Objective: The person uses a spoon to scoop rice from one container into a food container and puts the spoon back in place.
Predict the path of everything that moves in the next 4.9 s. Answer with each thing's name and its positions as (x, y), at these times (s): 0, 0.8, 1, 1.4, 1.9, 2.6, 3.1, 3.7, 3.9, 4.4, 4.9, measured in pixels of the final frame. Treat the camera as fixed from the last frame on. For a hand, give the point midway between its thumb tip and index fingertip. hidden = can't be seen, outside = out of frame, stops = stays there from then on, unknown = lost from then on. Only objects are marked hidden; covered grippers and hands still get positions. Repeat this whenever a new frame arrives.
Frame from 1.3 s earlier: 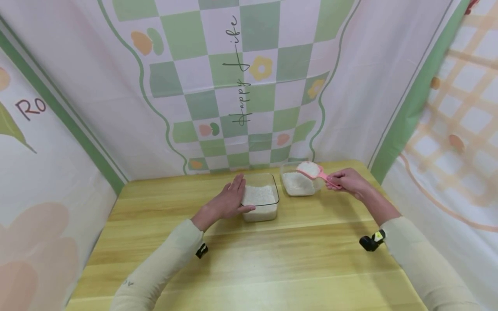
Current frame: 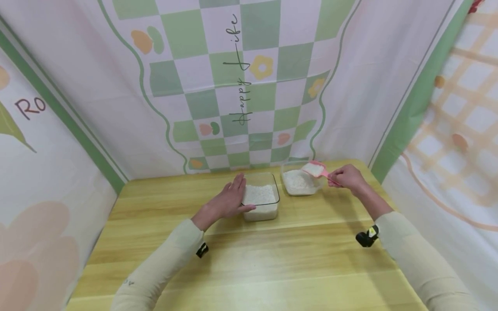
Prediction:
pink plastic scoop: (319, 171) (321, 172) (322, 172) (323, 172) (322, 174) (320, 174) (320, 173) (319, 172) (317, 172) (315, 170) (301, 170)
right hand: (340, 178) (341, 179) (341, 179) (342, 180) (342, 181) (342, 181) (343, 180) (342, 177) (342, 178) (341, 175) (328, 173)

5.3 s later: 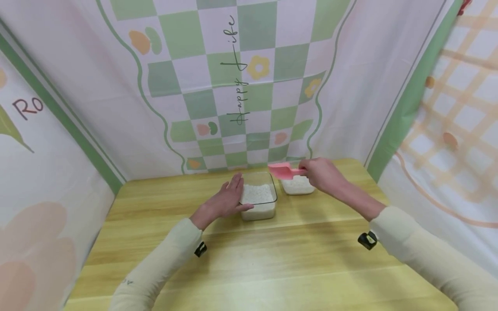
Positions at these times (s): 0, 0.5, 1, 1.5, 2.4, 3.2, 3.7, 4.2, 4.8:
pink plastic scoop: (285, 171) (270, 179) (262, 179) (257, 182) (254, 186) (259, 190) (259, 190) (262, 189) (268, 185)
right hand: (310, 173) (294, 179) (285, 174) (275, 176) (272, 182) (277, 190) (281, 190) (287, 190) (294, 188)

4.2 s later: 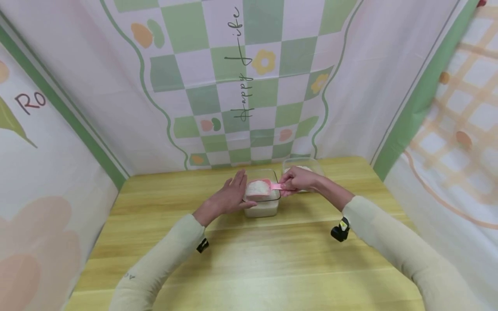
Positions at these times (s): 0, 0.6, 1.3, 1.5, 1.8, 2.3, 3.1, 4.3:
pink plastic scoop: (266, 187) (272, 183) (278, 180) (284, 177) (294, 174) (307, 172) (314, 170) (313, 170)
right hand: (291, 188) (299, 187) (304, 185) (310, 184) (319, 181) (331, 178) (338, 175) (335, 174)

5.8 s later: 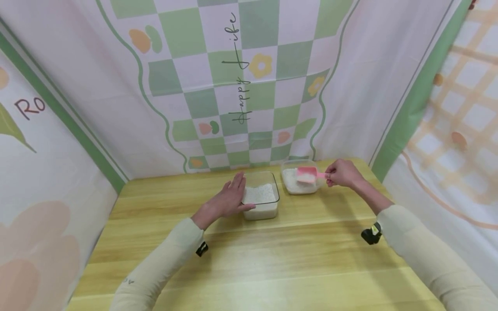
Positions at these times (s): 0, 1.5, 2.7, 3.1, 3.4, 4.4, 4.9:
pink plastic scoop: (311, 175) (308, 167) (257, 186) (256, 190) (258, 189) (261, 187) (263, 189)
right hand: (337, 178) (335, 170) (273, 185) (269, 188) (269, 187) (270, 180) (286, 181)

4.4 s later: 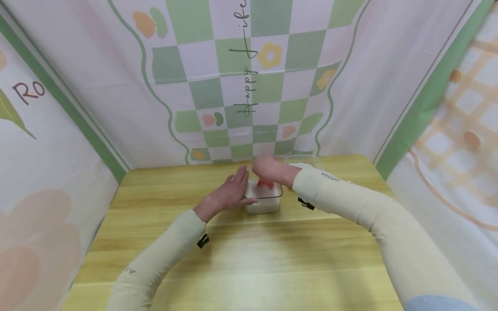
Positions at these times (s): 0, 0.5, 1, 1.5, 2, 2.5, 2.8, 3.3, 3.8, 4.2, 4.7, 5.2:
pink plastic scoop: (265, 182) (267, 184) (266, 187) (265, 188) (269, 187) (275, 181) (277, 179) (282, 176) (296, 173) (310, 172) (319, 171) (320, 170)
right hand: (274, 175) (291, 176) (293, 181) (297, 188) (298, 192) (302, 190) (304, 189) (308, 189) (322, 187) (333, 182) (341, 182) (342, 181)

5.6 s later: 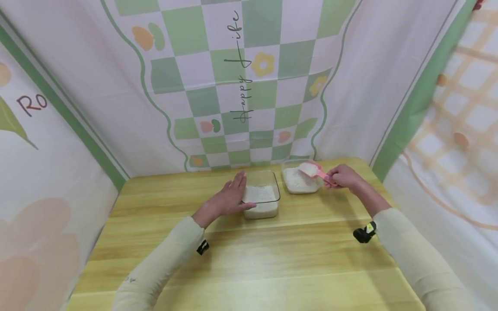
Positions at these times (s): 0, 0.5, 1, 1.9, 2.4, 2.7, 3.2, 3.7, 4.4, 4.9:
pink plastic scoop: (316, 171) (318, 169) (321, 169) (323, 170) (323, 171) (322, 173) (321, 173) (320, 173) (313, 169) (292, 170)
right hand: (338, 181) (338, 178) (341, 178) (344, 180) (344, 181) (343, 183) (343, 183) (344, 182) (341, 179) (321, 175)

